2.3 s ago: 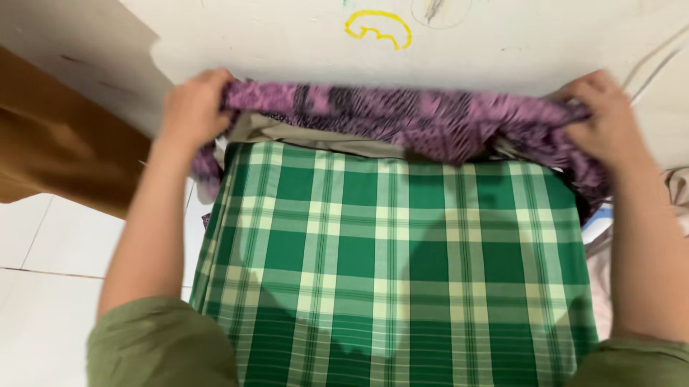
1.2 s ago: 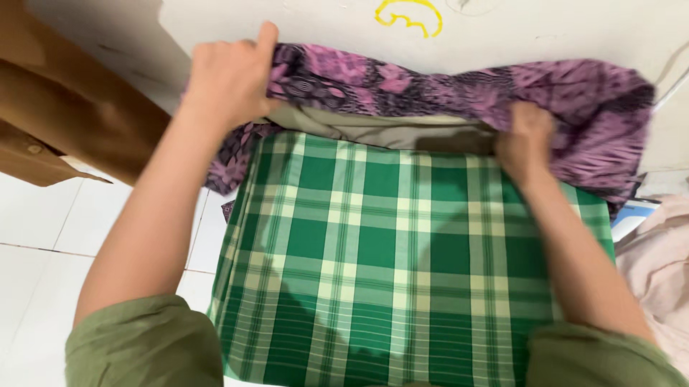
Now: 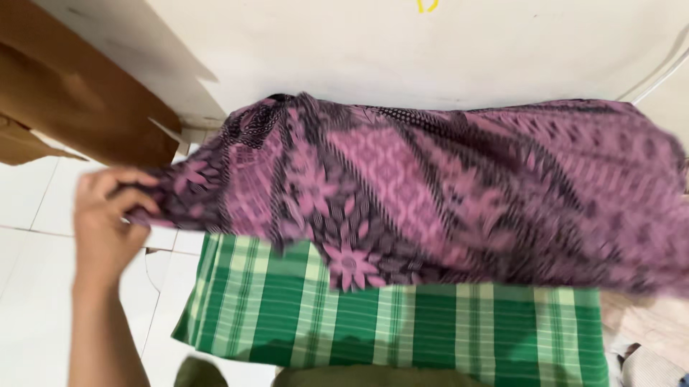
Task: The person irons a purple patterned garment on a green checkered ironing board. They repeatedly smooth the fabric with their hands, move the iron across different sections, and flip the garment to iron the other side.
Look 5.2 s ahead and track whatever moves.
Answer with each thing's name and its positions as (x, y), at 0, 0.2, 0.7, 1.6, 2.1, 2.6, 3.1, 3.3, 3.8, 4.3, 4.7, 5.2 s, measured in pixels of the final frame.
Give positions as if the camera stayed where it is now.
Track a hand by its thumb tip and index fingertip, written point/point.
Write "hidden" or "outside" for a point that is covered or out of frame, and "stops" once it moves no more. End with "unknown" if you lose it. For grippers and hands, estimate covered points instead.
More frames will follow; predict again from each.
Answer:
purple patterned garment: (420, 193) (422, 197) (423, 190) (409, 225) (407, 226) (416, 231) (415, 226) (410, 225) (417, 225) (426, 225) (426, 225) (421, 220)
left hand: (142, 216)/(150, 210) (149, 228)/(150, 206) (312, 266)/(316, 258) (360, 304)/(363, 266) (403, 302)/(428, 263) (407, 318)/(440, 275) (485, 325)/(526, 300) (503, 332)/(547, 308) (514, 355)/(545, 309) (374, 270)/(344, 210) (347, 345)/(370, 332) (339, 275)/(344, 264)
right hand: (657, 243)/(662, 229) (635, 289)/(637, 277) (628, 252)/(626, 244) (590, 255)/(629, 213) (678, 224)/outside outside (565, 344)/(587, 336) (564, 361)/(581, 352) (496, 318)/(514, 280) (458, 293)/(481, 240) (469, 362)/(438, 340) (498, 295)/(471, 275)

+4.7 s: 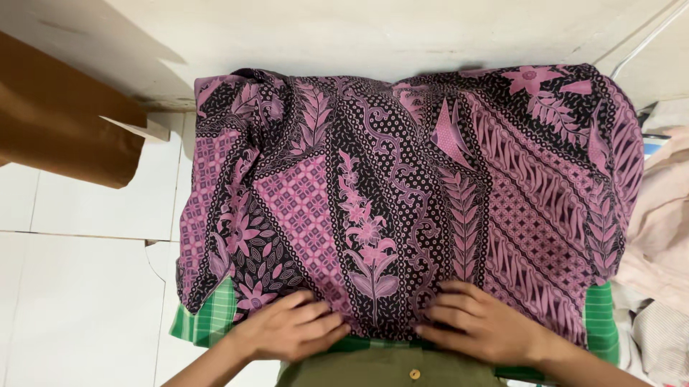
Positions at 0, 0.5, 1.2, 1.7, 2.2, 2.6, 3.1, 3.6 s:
purple patterned garment: (404, 204) (398, 200) (401, 192) (392, 185) stops
left hand: (327, 335)/(349, 322) (311, 267)/(315, 256) (204, 55)/(195, 58) (174, 87)/(158, 72) (343, 301)/(340, 287) (313, 292)/(313, 293) (244, 302)/(254, 288) (239, 326)/(245, 303)
right hand: (452, 343)/(418, 326) (480, 275)/(452, 255) (572, 55)/(575, 57) (548, 59)/(556, 55) (393, 309)/(403, 296) (435, 301)/(424, 288) (546, 321)/(536, 301) (578, 342)/(555, 319)

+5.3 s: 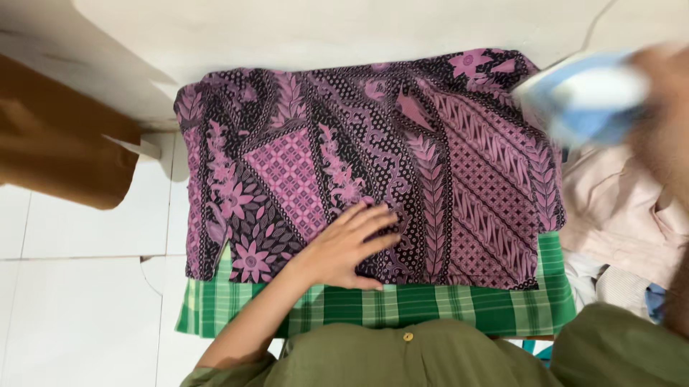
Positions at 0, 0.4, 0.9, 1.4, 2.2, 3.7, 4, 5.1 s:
blue and white iron: (590, 99) (419, 179) (407, 185) (430, 219) (407, 179) (314, 220) (323, 144) (289, 184)
left hand: (380, 287)/(395, 238) (376, 279)/(383, 270) (409, 282)/(411, 275) (404, 308)/(419, 296) (241, 260)/(219, 258) (224, 273)/(210, 276) (224, 272)/(211, 278) (225, 272)/(221, 275)
right hand: (628, 133)/(622, 99) (391, 182)/(382, 163) (358, 186)/(391, 173) (386, 226)/(416, 211) (352, 173)/(382, 158) (254, 246)/(274, 222) (247, 144)/(282, 125) (217, 192)/(254, 173)

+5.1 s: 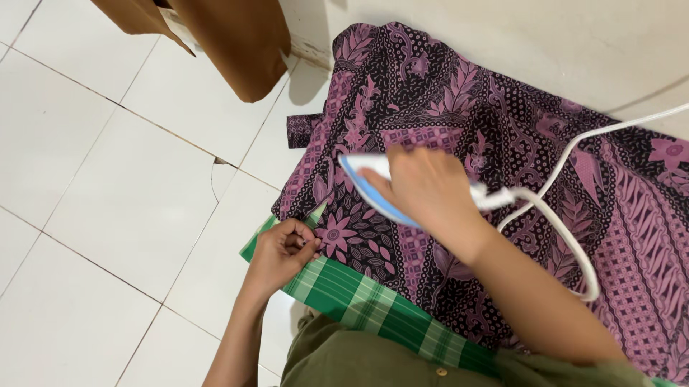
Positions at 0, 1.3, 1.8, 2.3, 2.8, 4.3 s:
blue and white iron: (409, 188) (380, 227) (389, 249) (405, 271) (493, 332) (507, 332)
left hand: (315, 241)/(311, 243) (303, 241)/(290, 248) (295, 231)/(284, 243) (279, 224)/(287, 243) (327, 244)/(304, 247) (383, 318)/(397, 308)
right hand: (362, 174)/(401, 171) (328, 235)/(362, 222) (336, 263)/(368, 240) (352, 287)/(387, 274) (444, 344)/(477, 327) (450, 345)/(487, 335)

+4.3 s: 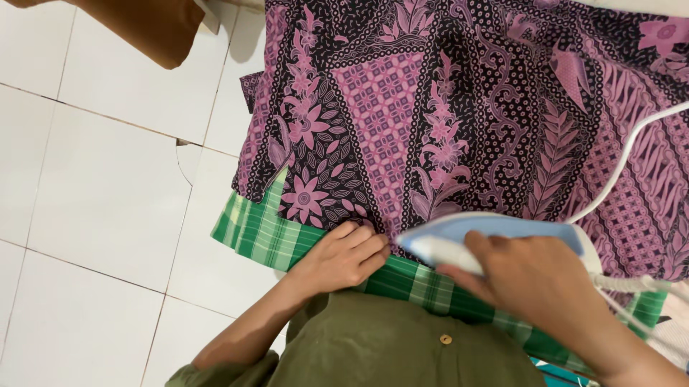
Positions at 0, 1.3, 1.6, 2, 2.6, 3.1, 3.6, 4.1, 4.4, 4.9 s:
blue and white iron: (497, 245) (455, 239) (567, 279) (597, 292) (584, 282) (590, 199) (483, 243) (494, 105) (510, 226) (672, 321)
left hand: (373, 262)/(385, 249) (295, 205)/(276, 189) (293, 201)/(280, 184) (416, 277)/(427, 267) (434, 287)/(430, 267) (374, 184)/(373, 127) (327, 155)/(350, 111) (318, 140)/(343, 104) (321, 138)/(347, 110) (339, 139)/(357, 123)
right hand: (442, 272)/(478, 253) (401, 255)/(439, 242) (542, 291)/(575, 274) (546, 310)/(594, 300) (515, 304)/(561, 291) (532, 192)/(585, 186) (425, 270)/(459, 246) (436, 86)/(481, 71) (442, 228)/(483, 224) (670, 286)/outside

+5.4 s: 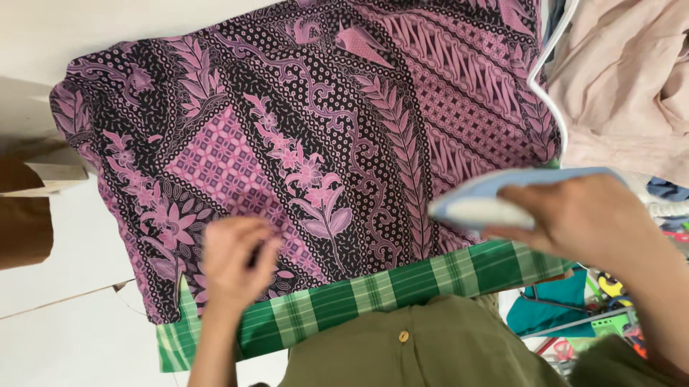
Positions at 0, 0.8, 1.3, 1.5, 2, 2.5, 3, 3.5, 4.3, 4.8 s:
blue and white iron: (530, 202) (504, 220) (490, 138) (463, 166) (459, 67) (492, 214) (496, 61) (508, 207) (465, 177) (411, 93)
left hand: (278, 234)/(267, 227) (361, 275)/(351, 257) (361, 278)/(348, 255) (359, 284)/(347, 257) (344, 312)/(335, 238) (354, 290)/(341, 245) (354, 291)/(343, 245) (356, 289)/(345, 236) (348, 297)/(338, 232) (357, 319)/(347, 273)
right hand: (494, 233)/(504, 196) (468, 267)/(476, 232) (446, 133)/(487, 110) (427, 181)/(451, 141) (416, 61)/(458, 31) (470, 195)/(510, 191) (468, 7)/outside (485, 179)/(526, 173) (411, 199)/(442, 157) (368, 113)/(404, 74)

